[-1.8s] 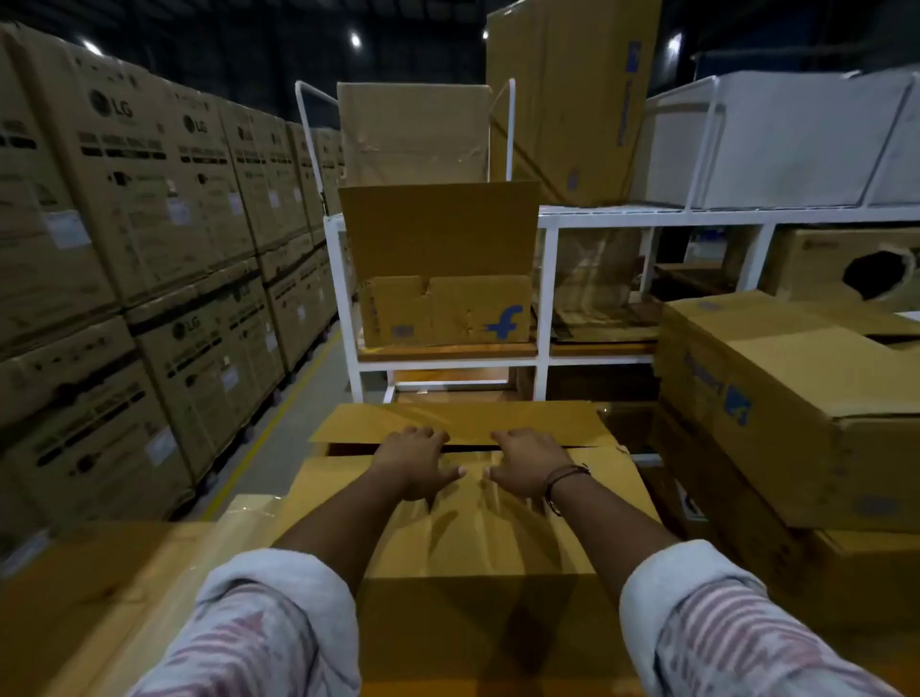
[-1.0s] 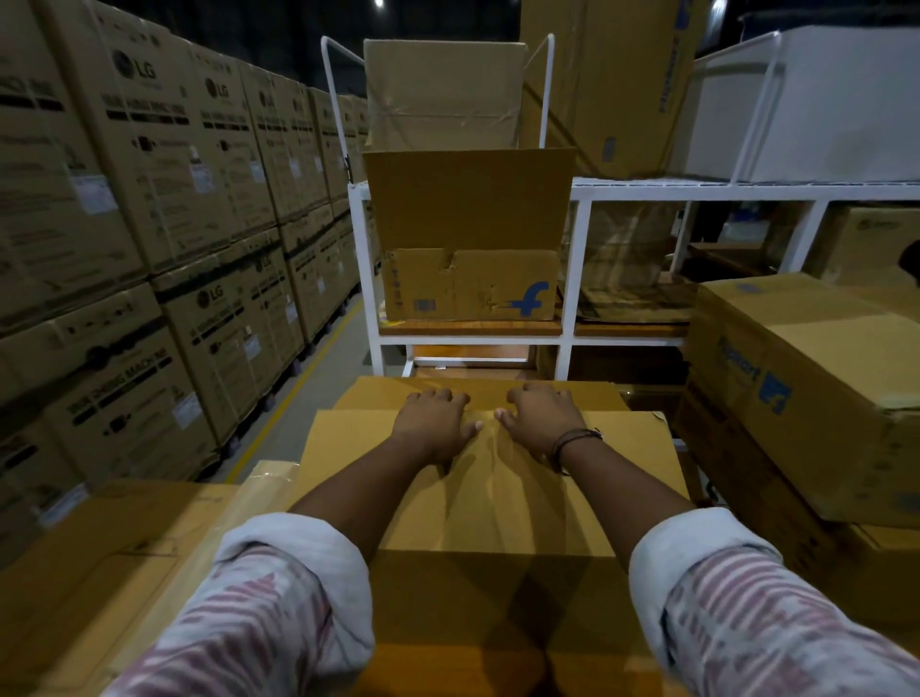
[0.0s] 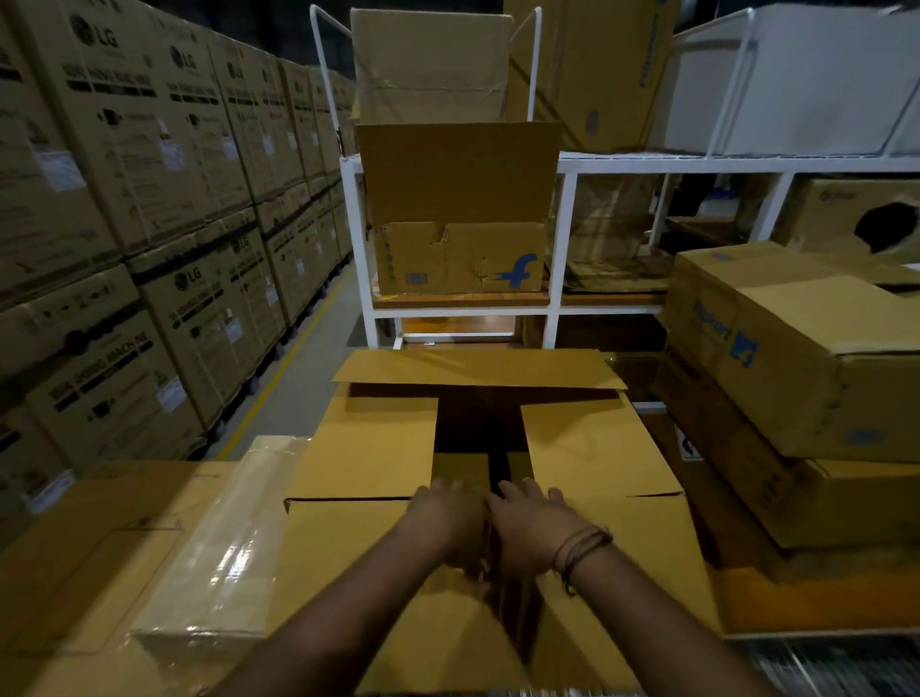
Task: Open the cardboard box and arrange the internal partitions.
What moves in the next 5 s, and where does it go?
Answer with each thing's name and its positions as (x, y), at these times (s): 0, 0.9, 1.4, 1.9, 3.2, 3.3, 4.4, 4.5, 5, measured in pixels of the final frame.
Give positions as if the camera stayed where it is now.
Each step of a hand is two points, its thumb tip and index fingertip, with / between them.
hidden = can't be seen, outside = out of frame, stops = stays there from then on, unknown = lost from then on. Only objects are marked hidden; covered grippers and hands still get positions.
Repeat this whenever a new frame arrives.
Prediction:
large plain cardboard box: (482, 489) (474, 485) (470, 497) (480, 490) (479, 416) (479, 420) (476, 458) (480, 460) (506, 451)
left hand: (478, 573)/(479, 501) (454, 523)/(462, 506) (466, 524)/(464, 520) (466, 431)/(460, 425) (500, 373)/(491, 359) (505, 393)/(496, 387) (640, 464)/(644, 425) (648, 479)/(648, 439) (593, 457)/(581, 429)
right hand: (480, 578)/(484, 503) (491, 592)/(488, 533) (487, 555)/(488, 518) (483, 455)/(495, 427) (502, 362)/(507, 324) (504, 388)/(506, 354) (652, 418)/(675, 387) (685, 432)/(703, 396) (634, 417)/(651, 385)

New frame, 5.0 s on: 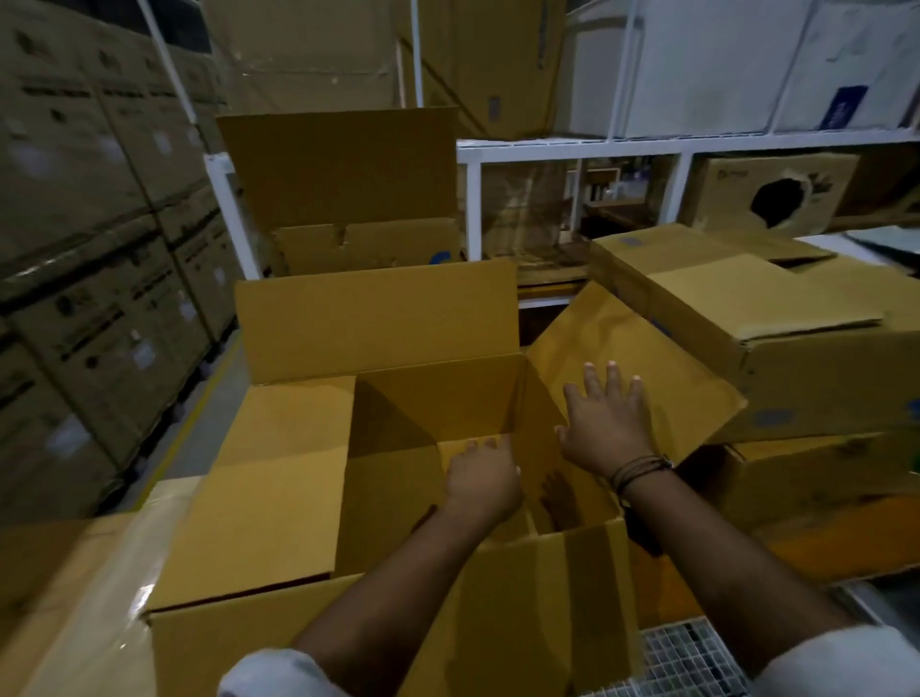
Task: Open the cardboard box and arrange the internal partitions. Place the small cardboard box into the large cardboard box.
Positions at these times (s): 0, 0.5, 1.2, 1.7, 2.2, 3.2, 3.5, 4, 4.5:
large plain cardboard box: (424, 474) (447, 467) (388, 480) (364, 487) (345, 496) (393, 502) (391, 509) (364, 517) (367, 528)
left hand: (515, 471)/(503, 439) (366, 516)/(361, 496) (202, 441)/(150, 404) (214, 529)/(189, 483) (340, 527)/(350, 491) (459, 558)/(427, 558) (448, 562)/(420, 554) (426, 565)/(404, 541) (587, 501)/(556, 456)
right hand: (554, 422)/(569, 385) (389, 480)/(395, 451) (193, 472)/(186, 439) (197, 508)/(188, 455) (348, 502)/(364, 450) (492, 552)/(518, 540) (479, 555)/(506, 545) (456, 562)/(484, 540) (600, 497)/(618, 464)

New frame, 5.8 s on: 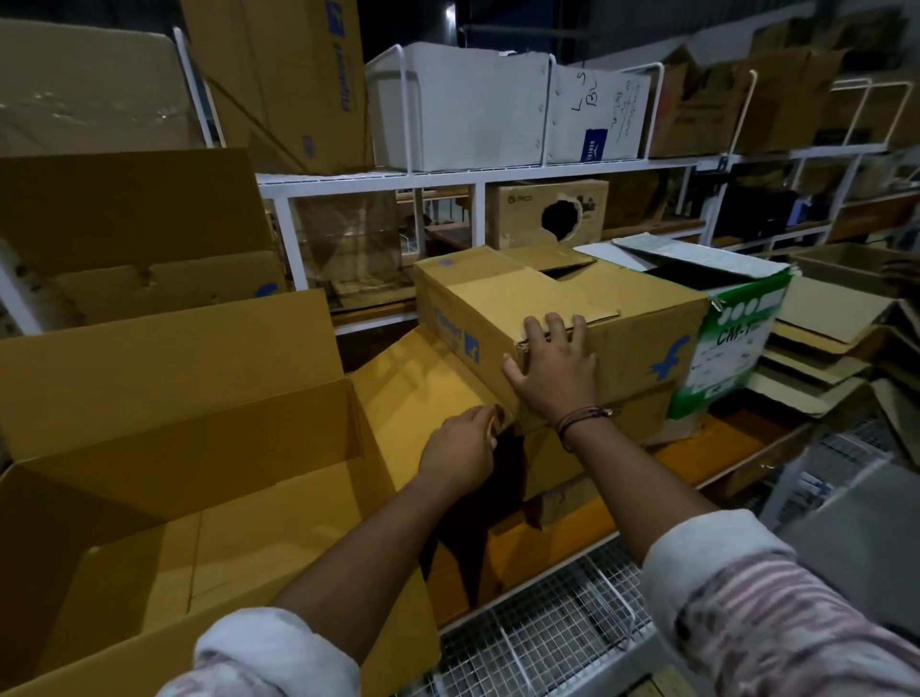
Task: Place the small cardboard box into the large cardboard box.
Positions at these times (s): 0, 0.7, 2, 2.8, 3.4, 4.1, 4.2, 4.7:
large plain cardboard box: (208, 525) (221, 510) (242, 564) stops
small Flipkart cardboard box: (561, 323) (563, 325) (541, 360) (418, 372) (384, 390) (191, 449) (183, 459) (214, 526)
left hand: (494, 440)/(495, 404) (485, 430)/(483, 413) (427, 364)/(386, 305) (282, 422)/(208, 357) (248, 460)/(149, 383) (10, 601)/outside (14, 612)/outside (104, 607)/(70, 639)
right hand: (509, 362)/(530, 330) (528, 352)/(548, 337) (565, 415)/(629, 372) (461, 417)/(500, 364) (468, 441)/(511, 385) (293, 474)/(324, 417) (289, 480)/(318, 430) (295, 526)/(313, 516)

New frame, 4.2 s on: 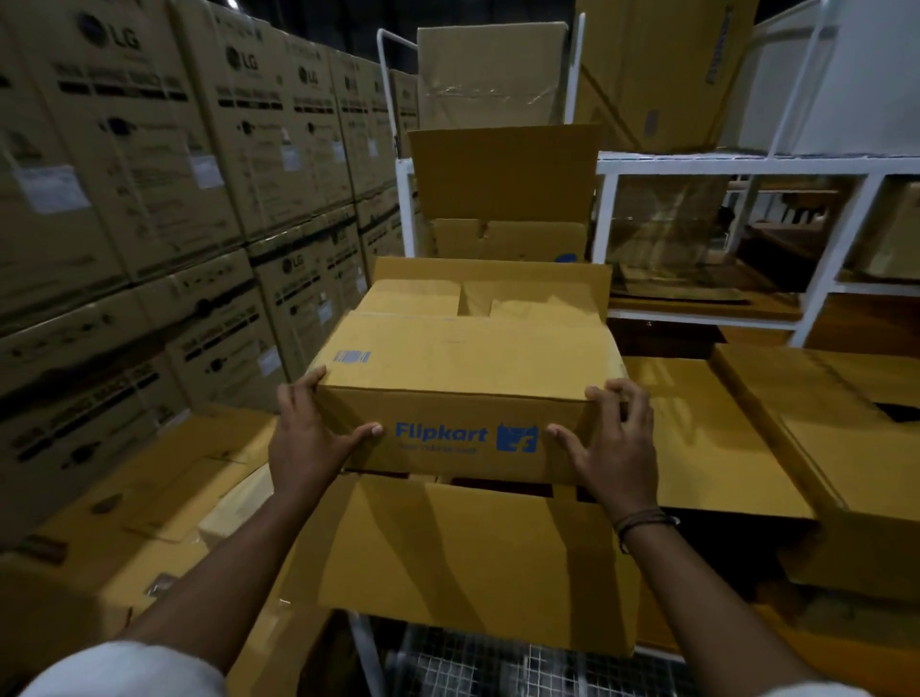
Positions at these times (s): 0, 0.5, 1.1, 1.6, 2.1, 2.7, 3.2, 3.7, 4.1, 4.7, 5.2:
small Flipkart cardboard box: (471, 378) (462, 433) (449, 427) (443, 428) (426, 417) (438, 418) (443, 421) (459, 431) (473, 428) (489, 425) (476, 438)
left hand: (381, 431)/(322, 372) (408, 455)/(385, 465) (431, 437)/(428, 403) (438, 412)/(428, 375) (426, 421)/(412, 428) (428, 422)/(421, 422) (433, 404)/(437, 402) (463, 468)/(460, 466) (479, 440)/(485, 449) (575, 466)/(579, 461) (495, 439)/(505, 438)
right hand: (556, 430)/(593, 399) (539, 471)/(555, 470) (460, 443)/(472, 442) (448, 419)/(469, 400) (441, 423)/(452, 433) (444, 422)/(457, 428) (459, 411)/(470, 413) (481, 437)/(469, 427) (476, 417)/(493, 424) (597, 417)/(612, 417) (518, 394)/(528, 384)

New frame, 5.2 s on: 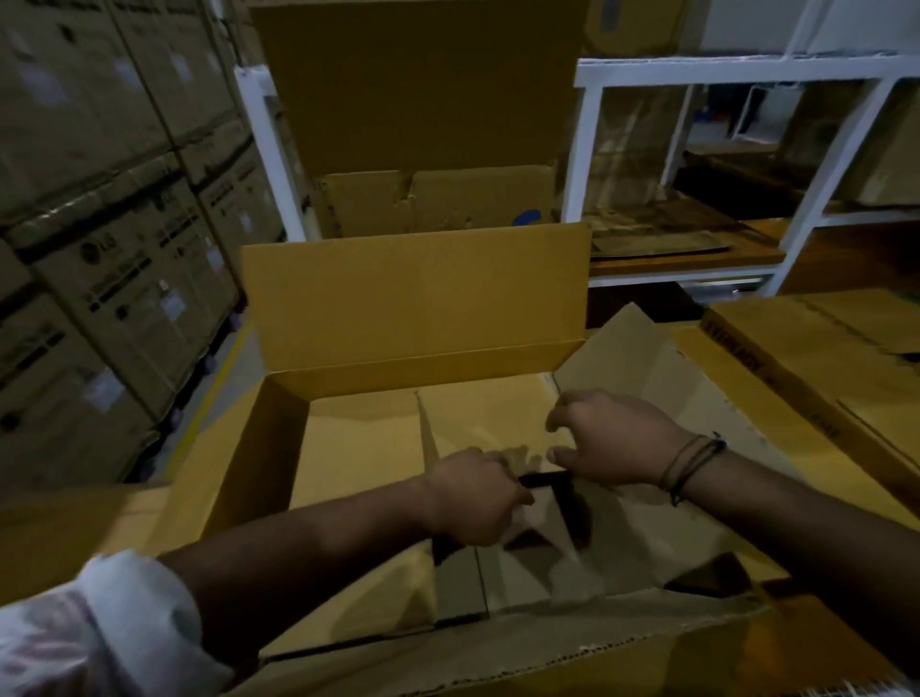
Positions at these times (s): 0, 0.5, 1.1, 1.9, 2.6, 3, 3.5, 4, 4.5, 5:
small Flipkart cardboard box: (482, 517) (476, 520) (453, 519) (450, 535) (452, 509) (450, 496) stops
left hand: (514, 518)/(520, 503) (414, 500)/(388, 494) (231, 518)/(199, 511) (381, 497)/(390, 436) (290, 310)/(306, 347) (314, 360)/(316, 372) (302, 357)/(308, 379) (312, 363)/(309, 396) (323, 349)/(305, 345) (329, 357)/(320, 336)
right hand: (543, 452)/(543, 425) (417, 498)/(421, 479) (256, 558)/(218, 485) (514, 483)/(488, 439) (516, 343)/(533, 333) (525, 316)/(559, 311) (533, 315)/(545, 350) (549, 325)/(562, 348) (524, 335)/(524, 307) (514, 346)/(499, 296)

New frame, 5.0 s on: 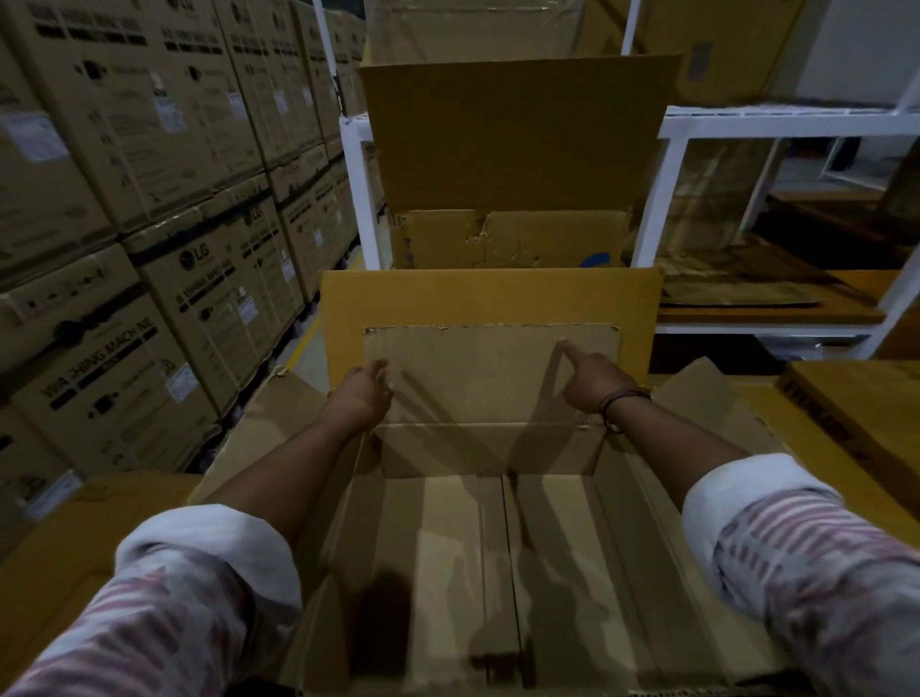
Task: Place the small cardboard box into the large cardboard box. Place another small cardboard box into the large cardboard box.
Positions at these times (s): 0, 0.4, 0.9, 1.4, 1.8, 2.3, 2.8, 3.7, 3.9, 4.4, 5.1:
small Flipkart cardboard box: (492, 535) (491, 537) (489, 536) (504, 494) stops
small yellow-brown cardboard box: (862, 417) (862, 417) (862, 417) (862, 417) (862, 417) (862, 417) (862, 417) outside outside outside outside
left hand: (390, 381)/(383, 359) (383, 391)/(378, 369) (387, 397)/(381, 372) (391, 368)/(389, 346) (444, 324)/(448, 302) (577, 364)/(586, 342) (781, 403)/(782, 376) outside outside outside outside/(899, 426)
right hand: (572, 388)/(561, 336) (559, 379)/(558, 345) (510, 390)/(495, 357) (515, 351)/(521, 356) (565, 329)/(575, 340) (689, 391)/(702, 408) outside outside outside outside outside

